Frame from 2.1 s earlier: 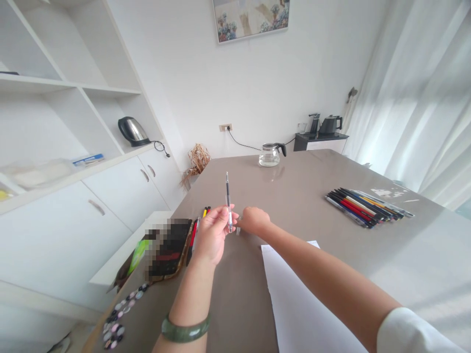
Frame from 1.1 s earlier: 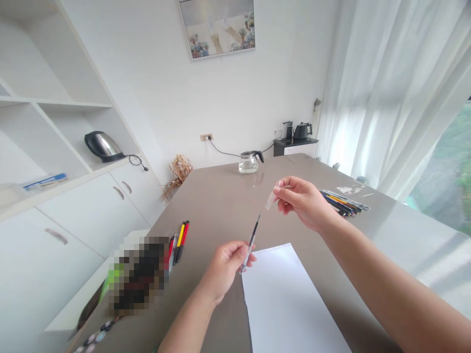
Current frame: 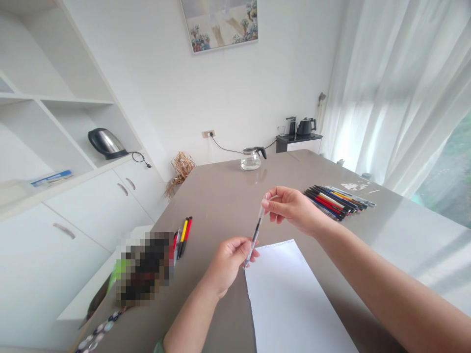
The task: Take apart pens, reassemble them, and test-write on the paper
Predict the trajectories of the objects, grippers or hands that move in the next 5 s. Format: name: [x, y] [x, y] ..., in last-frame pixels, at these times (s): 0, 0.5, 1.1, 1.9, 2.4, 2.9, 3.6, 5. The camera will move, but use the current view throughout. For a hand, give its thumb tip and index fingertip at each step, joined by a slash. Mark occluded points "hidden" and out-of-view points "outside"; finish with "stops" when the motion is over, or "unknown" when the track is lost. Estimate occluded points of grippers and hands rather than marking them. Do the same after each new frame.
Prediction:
translucent pen grip section: [263, 210] [259, 215] [257, 218] [256, 220] [255, 218] [254, 217] [254, 218] [255, 221]
left hand: [251, 242]/[258, 247] [249, 241]/[256, 246] [249, 241]/[254, 244] [248, 242]/[250, 244] [248, 241]/[249, 245] [247, 241]/[248, 244] [248, 241]/[250, 245] [251, 244]/[252, 250]
right hand: [266, 203]/[266, 203] [261, 209]/[262, 209] [259, 214]/[260, 212] [258, 213]/[261, 215] [260, 208]/[262, 218] [262, 206]/[264, 215] [261, 209]/[259, 212] [257, 211]/[258, 219]

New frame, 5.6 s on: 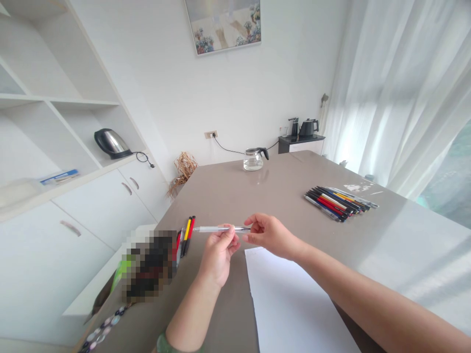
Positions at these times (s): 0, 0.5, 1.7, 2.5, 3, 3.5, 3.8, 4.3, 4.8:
clear pen body with black refill: [234, 229] [264, 200] [311, 194] [310, 193] [284, 220] [282, 234] stops
translucent pen grip section: [207, 229] [239, 212] [297, 211] [295, 210] [259, 227] [266, 244] stops
left hand: [232, 228]/[233, 229] [262, 252]/[263, 245] outside/[304, 298] unknown
right hand: [247, 238]/[247, 227] [275, 195]/[272, 198] [321, 176]/[315, 181] [314, 173]/[310, 179] [272, 219]/[270, 224] [267, 246]/[263, 250] stops

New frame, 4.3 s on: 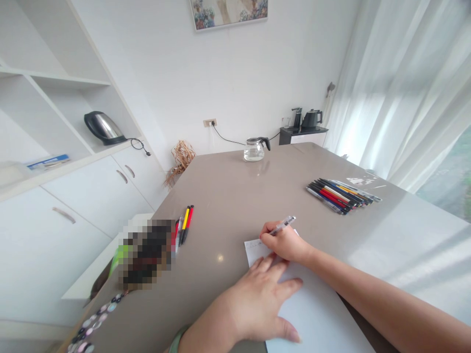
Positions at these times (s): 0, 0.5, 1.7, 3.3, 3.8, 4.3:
clear pen body with black refill: [283, 226] [284, 224] [298, 195] [341, 173] [341, 181] [341, 188]
translucent pen grip section: [267, 237] [267, 235] [300, 221] [317, 164] [321, 173] [324, 180]
left hand: [303, 352]/[300, 293] [280, 329]/[270, 272] [283, 336]/[272, 271] [281, 330]/[272, 269] [280, 331]/[272, 270] unknown
right hand: [267, 237]/[264, 243] [268, 236]/[264, 243] [303, 191]/[288, 193] [355, 174]/[352, 177] unknown

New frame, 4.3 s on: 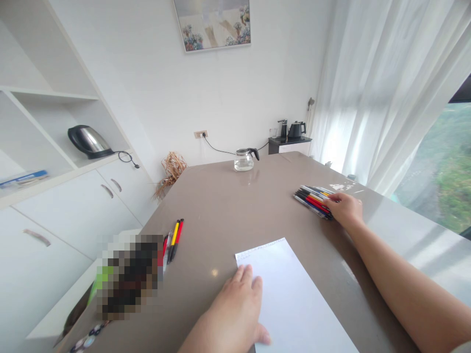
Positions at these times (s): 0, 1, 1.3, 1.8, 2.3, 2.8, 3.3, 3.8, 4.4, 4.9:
red pen barrel: [180, 232] [180, 232] [180, 232] [180, 232] [232, 222] [263, 239] [261, 242] [255, 240] [258, 230] [295, 196]
black pen grip section: [174, 253] [174, 253] [183, 250] [198, 244] [214, 237] [235, 245] [235, 235] [230, 234] [233, 232] [270, 204]
right hand: [328, 199]/[331, 199] [283, 269]/[287, 269] [283, 268]/[289, 268] [283, 267]/[288, 268] [283, 268]/[287, 269] [273, 241]/[270, 237] [271, 240]/[274, 256] [265, 242]/[270, 254] [269, 227]/[267, 232] [311, 187]/[305, 189]

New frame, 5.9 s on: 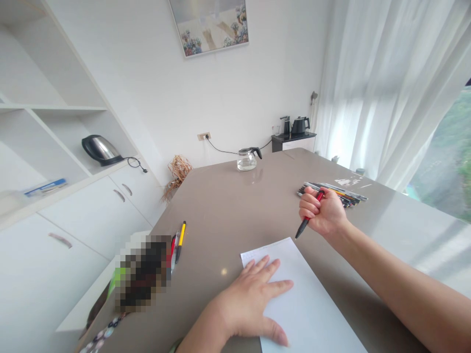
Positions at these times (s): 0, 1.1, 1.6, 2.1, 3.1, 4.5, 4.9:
red pen barrel: [315, 204] [312, 203] [274, 211] [258, 255] [257, 254] [261, 258] [260, 258]
black pen grip section: [302, 227] [297, 226] [250, 212] [232, 236] [230, 236] [234, 238] [234, 238]
left hand: outside/[294, 284] outside/[293, 283] [271, 272]/[265, 242] [226, 233]/[233, 222] [225, 232]/[231, 232] [229, 233]/[235, 233] [230, 233]/[235, 232]
right hand: [319, 187]/[316, 193] [317, 185]/[313, 195] [282, 207]/[281, 210] [262, 251]/[261, 269] [260, 248]/[260, 266] [259, 247]/[257, 262] [258, 256]/[260, 261]

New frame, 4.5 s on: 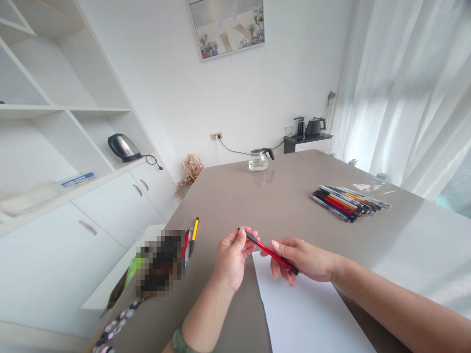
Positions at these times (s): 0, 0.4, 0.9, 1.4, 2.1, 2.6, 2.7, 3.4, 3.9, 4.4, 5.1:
red pen barrel: [277, 258] [276, 257] [276, 256] [274, 248] [273, 250] [273, 253] [275, 255] [278, 259] [292, 269] [293, 269] [298, 257]
black pen grip section: [249, 236] [249, 236] [249, 235] [247, 232] [244, 233] [244, 230] [244, 231] [249, 234] [253, 236] [241, 229] [227, 231]
left hand: [245, 231]/[250, 231] [245, 231]/[250, 230] [244, 231]/[249, 230] [240, 229]/[244, 227] [239, 230]/[242, 229] [245, 232]/[248, 229] [245, 231]/[247, 231] [248, 233]/[251, 230] [252, 237]/[256, 232] [241, 229]/[243, 224] [232, 231]/[227, 237]
right hand: [275, 247]/[272, 262] [274, 256]/[275, 260] [274, 251]/[278, 260] [276, 249]/[277, 253] [276, 243]/[274, 258] [274, 252]/[278, 261] [275, 258]/[278, 258] [275, 246]/[269, 257] [272, 252]/[274, 259] [274, 255]/[275, 261] [280, 237]/[280, 245]

